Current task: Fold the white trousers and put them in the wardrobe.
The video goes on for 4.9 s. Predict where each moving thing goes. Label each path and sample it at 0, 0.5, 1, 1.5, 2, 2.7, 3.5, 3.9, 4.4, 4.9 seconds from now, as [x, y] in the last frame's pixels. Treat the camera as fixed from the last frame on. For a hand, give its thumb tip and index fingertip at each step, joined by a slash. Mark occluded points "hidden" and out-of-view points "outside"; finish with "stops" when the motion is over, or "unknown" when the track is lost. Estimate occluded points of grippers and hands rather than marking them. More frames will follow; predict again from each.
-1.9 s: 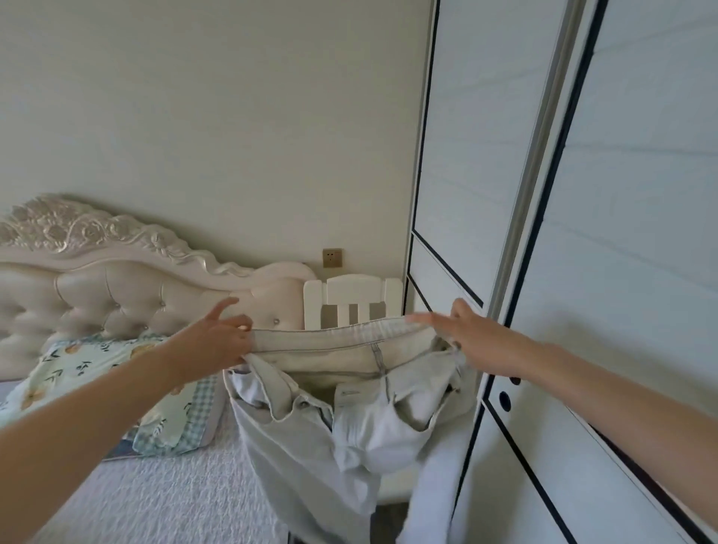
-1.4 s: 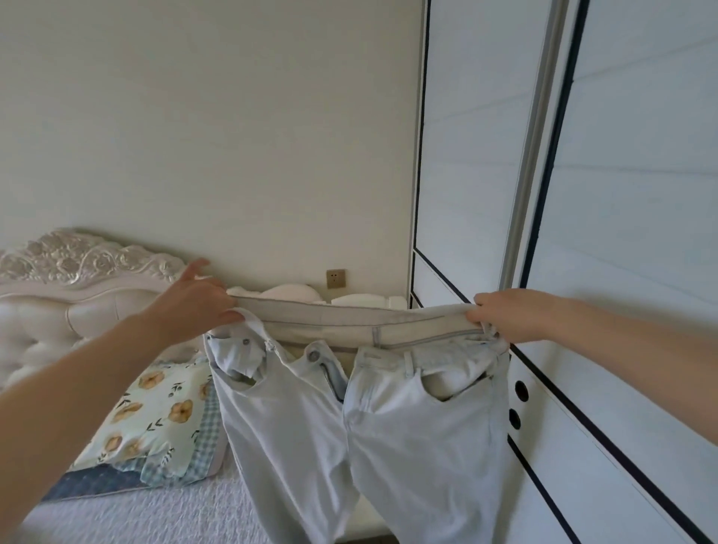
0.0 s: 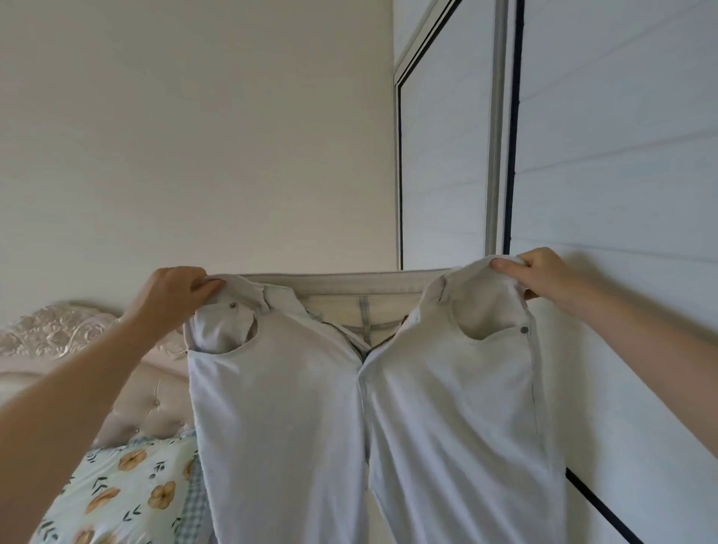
white trousers: [368, 449] [374, 464] [369, 540] outside outside outside outside outside outside outside
left hand: [217, 278]/[193, 299] [240, 322]/[195, 321] [215, 419]/[170, 422] outside outside outside outside outside outside outside
right hand: [488, 262]/[511, 286] [481, 290]/[525, 290] [423, 336]/[460, 324] [344, 412]/[373, 399] [241, 519]/[268, 490] outside outside outside outside outside

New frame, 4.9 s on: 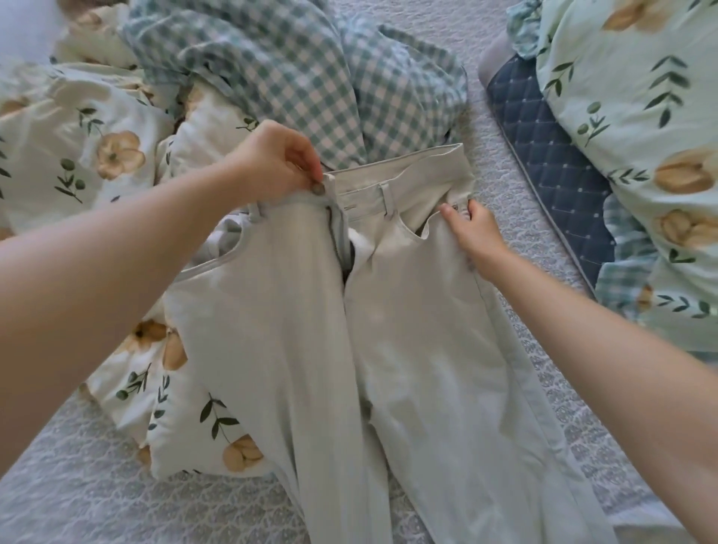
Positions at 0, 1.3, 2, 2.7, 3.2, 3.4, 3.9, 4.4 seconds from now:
white trousers: [376, 370] [307, 412] [306, 439] [331, 443] outside [338, 543] [339, 517] outside
left hand: [309, 190]/[319, 184] [189, 249]/[189, 238] [189, 259]/[170, 246] outside outside outside outside outside
right hand: [443, 204]/[447, 213] [267, 412]/[291, 398] outside outside outside outside outside outside

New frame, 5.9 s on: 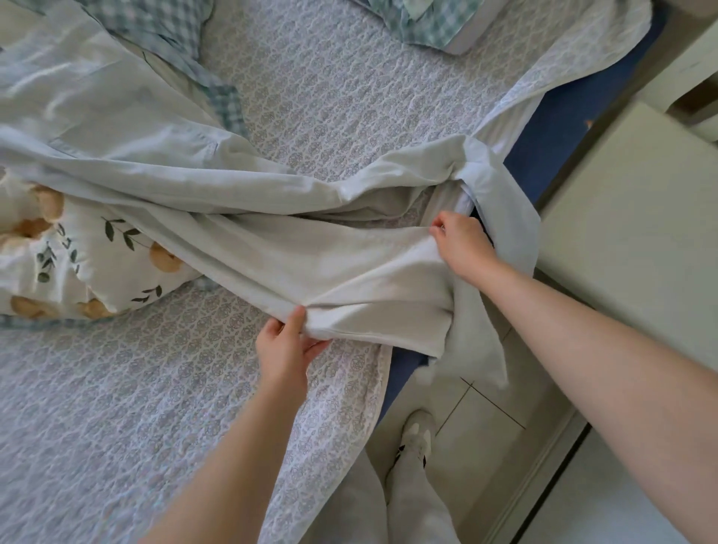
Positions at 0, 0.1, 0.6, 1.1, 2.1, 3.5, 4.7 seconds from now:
white trousers: [258, 207] [254, 209] [258, 210] [273, 214] [266, 218] [272, 206] [282, 246]
left hand: [303, 312]/[302, 309] [297, 323]/[297, 318] [366, 347]/[366, 341] [416, 355]/[403, 344] [358, 354]/[354, 368] [353, 197]/[348, 209] [344, 352]/[345, 329]
right hand: [434, 226]/[436, 230] [440, 240]/[443, 243] [453, 301]/[473, 315] [469, 293]/[505, 294] [473, 281]/[467, 275] [510, 197]/[514, 182] [532, 437]/[526, 423]

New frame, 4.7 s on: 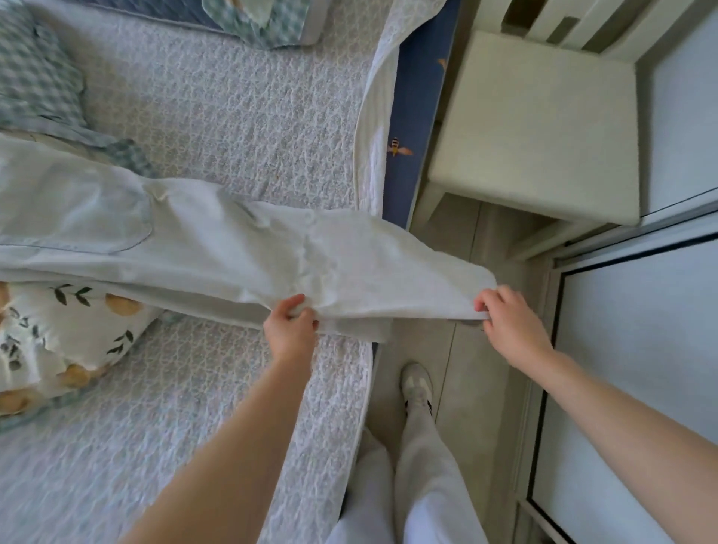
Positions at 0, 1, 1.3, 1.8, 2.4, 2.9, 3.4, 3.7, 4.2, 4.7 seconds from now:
white trousers: [219, 247] [174, 247] [181, 250] [180, 250] [209, 248] [201, 248] [190, 249] [179, 252] [188, 244] [191, 244]
left hand: [310, 314]/[304, 297] [208, 305]/[209, 301] [227, 315]/[224, 317] [209, 300]/[207, 307] [218, 313]/[214, 308] [96, 267]/[61, 281] [22, 263]/outside outside [207, 218]/[183, 199] [261, 212]/[236, 198]
right hand: [490, 318]/[481, 310] [392, 318]/[390, 322] [410, 332]/[403, 338] [332, 225]/[337, 218] [358, 210]/[363, 203] [212, 192]/[233, 200] [173, 199]/[190, 203] [165, 191]/[188, 205] [198, 184]/[201, 190] [186, 188]/[202, 190]

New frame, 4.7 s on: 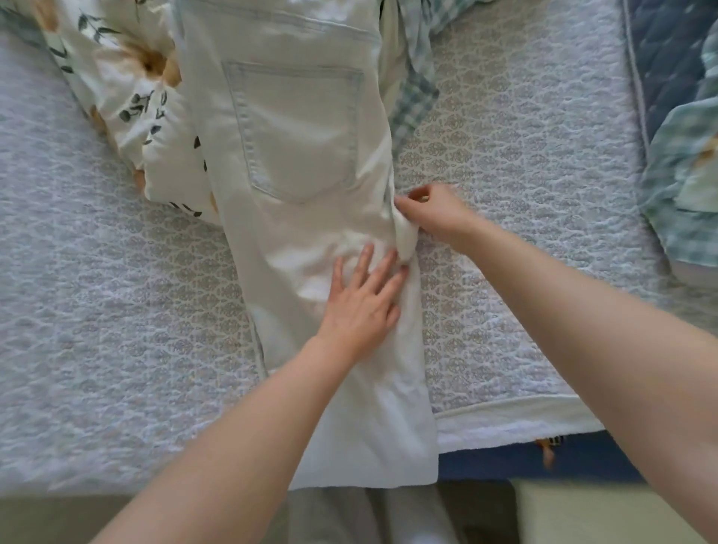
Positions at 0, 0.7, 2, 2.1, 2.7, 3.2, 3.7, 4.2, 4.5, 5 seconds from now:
white trousers: [325, 230] [327, 245] [314, 283] [316, 288] [308, 312] [288, 359] [281, 424] [283, 471] [299, 473] [302, 482]
left hand: [393, 298]/[402, 258] [281, 387]/[265, 360] [266, 501]/[276, 482] [284, 515]/[289, 495] outside outside outside outside outside outside
right hand: [392, 198]/[401, 209] [401, 312]/[401, 337] [405, 478]/[392, 463] [393, 494]/[383, 477] outside outside outside outside outside outside

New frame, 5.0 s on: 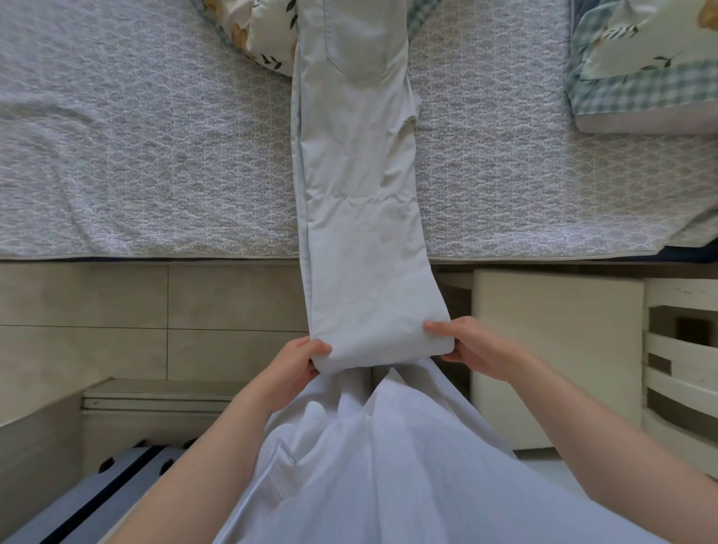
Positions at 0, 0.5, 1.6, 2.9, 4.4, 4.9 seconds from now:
white trousers: [359, 174] [361, 176] [356, 109] [355, 132] [364, 133] [359, 49]
left hand: [328, 353]/[339, 349] [340, 350]/[339, 334] [314, 221]/[310, 222] [334, 228]/[330, 230] [323, 291]/[325, 268] [324, 53]/[319, 61]
right hand: [421, 329]/[417, 337] [428, 342]/[437, 335] [410, 205]/[409, 211] [400, 254]/[392, 245] [431, 253]/[423, 244] [424, 53]/[419, 62]

